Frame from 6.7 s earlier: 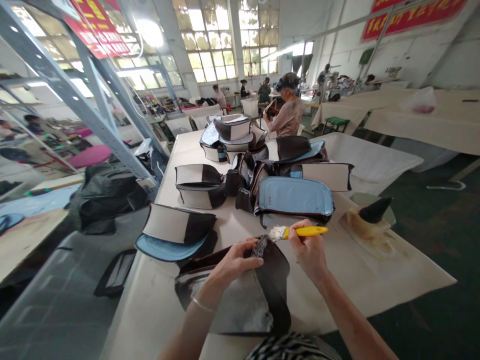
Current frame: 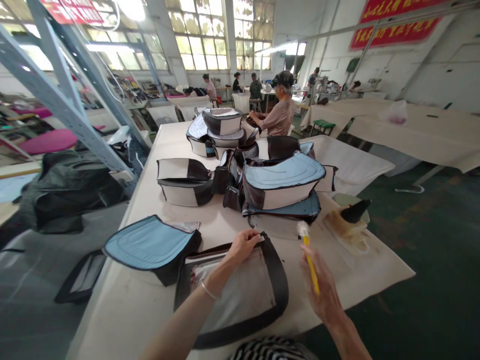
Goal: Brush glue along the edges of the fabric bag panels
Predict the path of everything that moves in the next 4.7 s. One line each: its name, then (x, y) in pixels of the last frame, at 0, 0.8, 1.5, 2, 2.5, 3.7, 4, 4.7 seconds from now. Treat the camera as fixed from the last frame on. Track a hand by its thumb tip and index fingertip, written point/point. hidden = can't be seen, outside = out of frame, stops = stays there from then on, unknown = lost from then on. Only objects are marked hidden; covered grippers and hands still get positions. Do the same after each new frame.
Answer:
yellow-handled glue brush: (309, 258) (287, 246) (407, 258) (377, 247) (385, 257) (302, 238) (299, 239) (303, 227)
large patterned bag panel with black sides: (231, 290) (234, 301) (250, 271) (254, 266) (273, 277) (259, 286) (258, 287) (252, 288)
left hand: (260, 236)/(261, 239) (266, 250)/(269, 253) (291, 258)/(281, 256) (281, 255)/(275, 253) (274, 249)/(272, 245) (267, 255)/(267, 246) (266, 254)/(265, 246) (239, 256)/(246, 245)
right hand: (302, 262)/(299, 251) (279, 244)/(281, 246) (396, 249)/(390, 253) (371, 242)/(372, 248) (375, 255)/(374, 256) (288, 232)/(291, 235) (286, 232)/(288, 235) (287, 222)/(289, 225)

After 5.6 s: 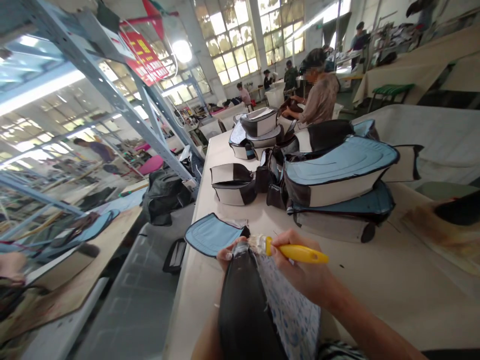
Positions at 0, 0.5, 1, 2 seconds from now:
yellow-handled glue brush: (289, 251) (297, 240) (310, 235) (370, 245)
large patterned bag panel with black sides: (266, 305) (270, 302) (282, 297) (311, 267)
left hand: (235, 248)/(241, 250) (238, 254)/(245, 249) (250, 249)/(258, 244) (272, 252)/(277, 245)
right hand: (273, 248)/(273, 248) (279, 237)/(281, 238) (299, 229)/(303, 233) (350, 241)/(340, 230)

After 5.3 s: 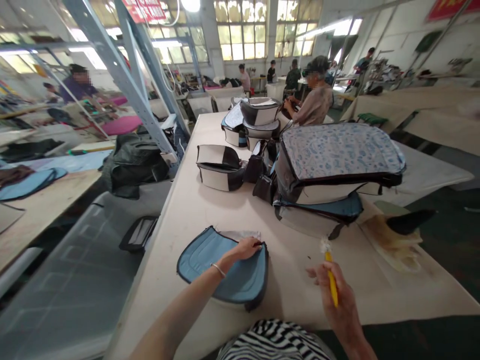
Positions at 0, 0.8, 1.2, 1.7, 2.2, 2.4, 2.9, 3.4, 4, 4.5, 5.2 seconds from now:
yellow-handled glue brush: (330, 272) (284, 250) (289, 252) (308, 271) (277, 238) (248, 229) (244, 224) (255, 221) (276, 217) (236, 235) (228, 254)
small blue bag panel with black sides: hidden (221, 287) (230, 285) (248, 281) (234, 290) (232, 291) (231, 289) (235, 287) (232, 281) (219, 290) (214, 296)
right hand: (321, 268)/(317, 267) (274, 246)/(279, 251) (280, 247)/(284, 253) (294, 259)/(301, 254) (258, 235)/(258, 231) (239, 228)/(241, 230) (239, 220)/(243, 223) (250, 214)/(255, 219) (261, 212)/(263, 216) (220, 236)/(220, 238) (213, 246)/(214, 247)

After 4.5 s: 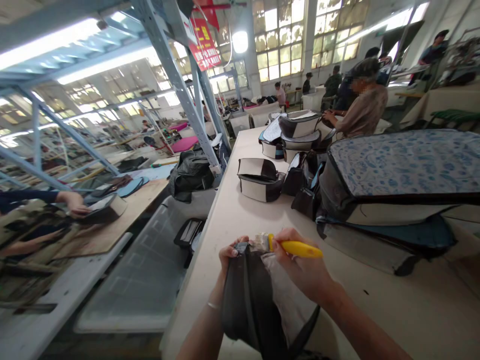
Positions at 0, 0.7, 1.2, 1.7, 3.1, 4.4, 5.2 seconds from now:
yellow-handled glue brush: (289, 247) (283, 264) (322, 266) (316, 249) (309, 258) (303, 223) (309, 239)
small blue bag panel with black sides: (266, 300) (262, 305) (242, 295) (251, 302) (273, 286) (282, 292) (261, 300)
left hand: (237, 252)/(241, 246) (230, 256)/(235, 249) (243, 263)/(239, 264) (272, 250)/(275, 252) (285, 243)/(285, 240) (281, 261)/(283, 250) (233, 259)/(238, 248)
right hand: (273, 246)/(273, 248) (268, 254)/(269, 255) (304, 255)/(307, 253) (302, 247)/(305, 247) (302, 252)/(303, 240) (295, 222)/(299, 227) (295, 233)/(294, 236)

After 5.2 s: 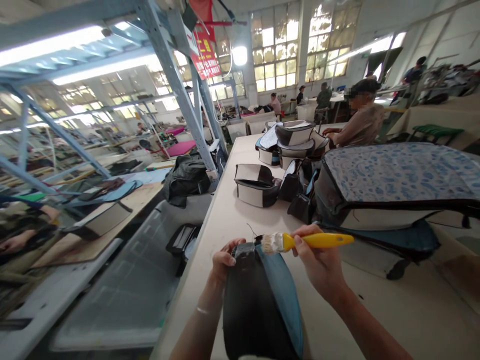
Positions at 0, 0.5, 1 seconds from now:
yellow-handled glue brush: (307, 241) (294, 239) (294, 237)
right hand: (295, 236)/(293, 239) (279, 237)/(278, 241) (284, 234)/(283, 242)

